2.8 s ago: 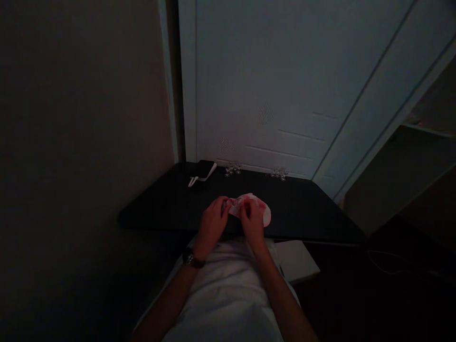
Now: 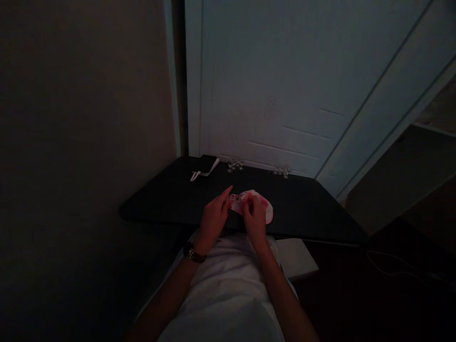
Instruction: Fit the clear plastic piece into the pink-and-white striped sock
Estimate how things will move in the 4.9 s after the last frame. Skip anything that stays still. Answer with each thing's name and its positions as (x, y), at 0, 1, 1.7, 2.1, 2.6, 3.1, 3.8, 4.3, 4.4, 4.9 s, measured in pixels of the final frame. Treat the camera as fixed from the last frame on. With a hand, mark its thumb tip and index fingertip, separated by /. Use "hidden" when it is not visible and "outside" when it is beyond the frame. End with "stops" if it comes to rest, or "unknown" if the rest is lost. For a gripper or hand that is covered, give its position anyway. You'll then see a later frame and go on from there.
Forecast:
left hand: (230, 202)/(232, 187) (231, 202)/(232, 194) (232, 200)/(229, 191) (234, 201)/(232, 199) (233, 201)/(230, 199) (236, 201)/(233, 203) (235, 203)/(238, 199) (235, 202)/(232, 194) stops

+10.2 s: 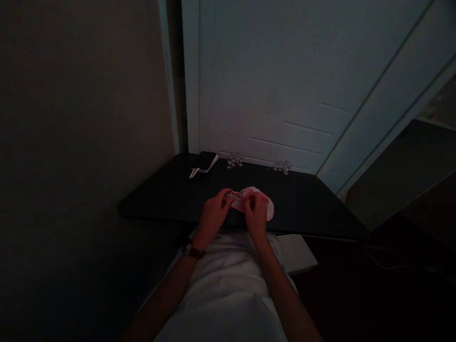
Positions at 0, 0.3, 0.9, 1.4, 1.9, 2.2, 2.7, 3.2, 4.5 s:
left hand: (234, 200)/(234, 192) (233, 197)/(232, 193) (233, 198)/(231, 199) (234, 200)/(231, 203) stops

